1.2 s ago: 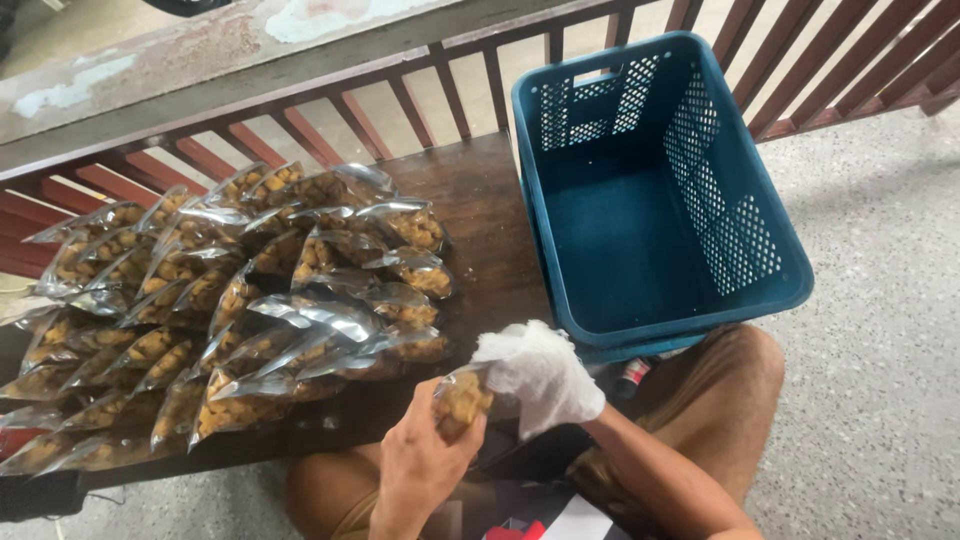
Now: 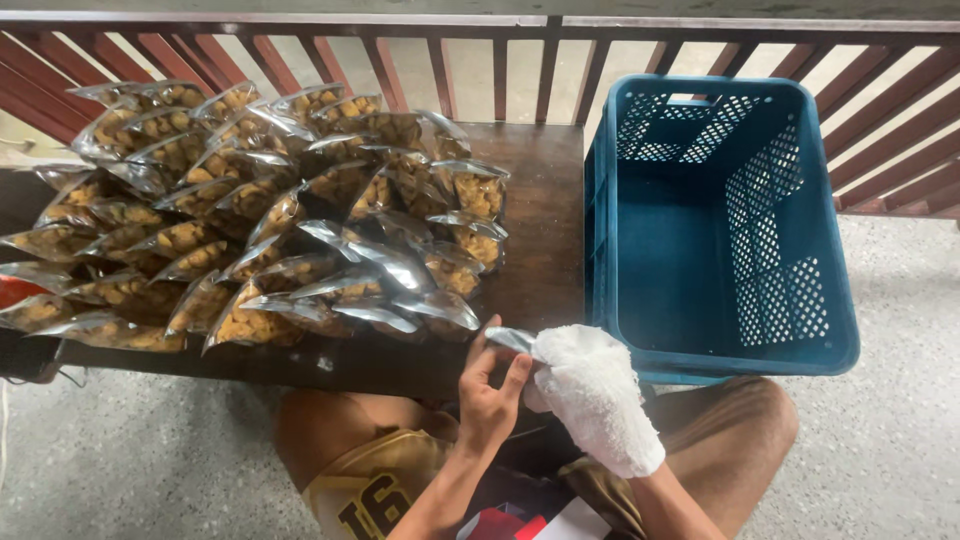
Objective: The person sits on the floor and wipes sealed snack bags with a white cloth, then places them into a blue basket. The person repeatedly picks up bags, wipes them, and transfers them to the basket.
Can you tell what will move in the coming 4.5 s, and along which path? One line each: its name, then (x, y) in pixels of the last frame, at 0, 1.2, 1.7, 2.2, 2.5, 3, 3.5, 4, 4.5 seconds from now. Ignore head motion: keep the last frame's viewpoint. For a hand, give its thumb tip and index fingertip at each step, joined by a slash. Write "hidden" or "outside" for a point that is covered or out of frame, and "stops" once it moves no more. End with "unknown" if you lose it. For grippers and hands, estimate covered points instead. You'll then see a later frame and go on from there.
white cloth: (597, 395) (617, 404) (609, 406) (615, 399) (613, 399) (612, 392) (608, 395) (610, 382) (618, 395)
clear sealed bag of golden snacks: (513, 345) (540, 349) (537, 346) (545, 342) (543, 340) (540, 337) (537, 337) (544, 341) (503, 371)
left hand: (524, 363)/(524, 361) (544, 355)/(543, 356) (548, 343)/(551, 338) (551, 344)/(553, 347) (546, 344)/(551, 343) (550, 345)/(552, 339) (543, 348)/(546, 353) (548, 358)/(561, 351) (553, 373)/(560, 355)
right hand: (539, 401)/(552, 396) (563, 388)/(570, 390) (562, 406)/(554, 403) (559, 397)/(556, 388) (559, 396)/(554, 393) (558, 397)/(552, 394) (549, 402)/(547, 395) (559, 370)/(565, 359) (560, 380)/(558, 359)

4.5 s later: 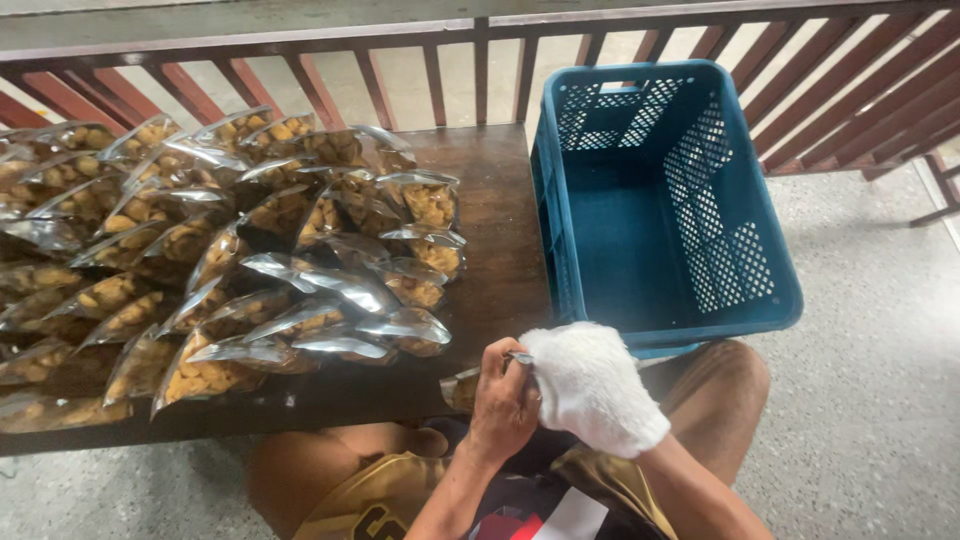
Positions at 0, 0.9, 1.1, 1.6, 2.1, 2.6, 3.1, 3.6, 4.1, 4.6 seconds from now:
white cloth: (593, 386) (522, 337) (530, 327) (552, 314) (546, 350) (546, 320) (549, 360) (567, 344) (529, 329) (522, 320)
clear sealed bag of golden snacks: (477, 380) hidden hidden hidden hidden hidden hidden (521, 321) (495, 311) (468, 299)
left hand: (526, 373)/(530, 354) (532, 330)/(514, 309) (526, 326)/(519, 303) (522, 324)/(533, 315) (522, 331)/(532, 318) (529, 329)/(533, 312) (528, 334)/(534, 323) (494, 309)/(505, 301) (489, 322)/(495, 304) (494, 349)/(477, 314)
right hand: (535, 381)/(530, 360) (540, 349)/(532, 335) (553, 325)/(551, 318) (548, 339)/(548, 319) (546, 330)/(550, 321) (546, 333)/(555, 324) (550, 334)/(551, 318) (557, 367)/(557, 343) (501, 336)/(505, 313) (483, 324)/(488, 311)

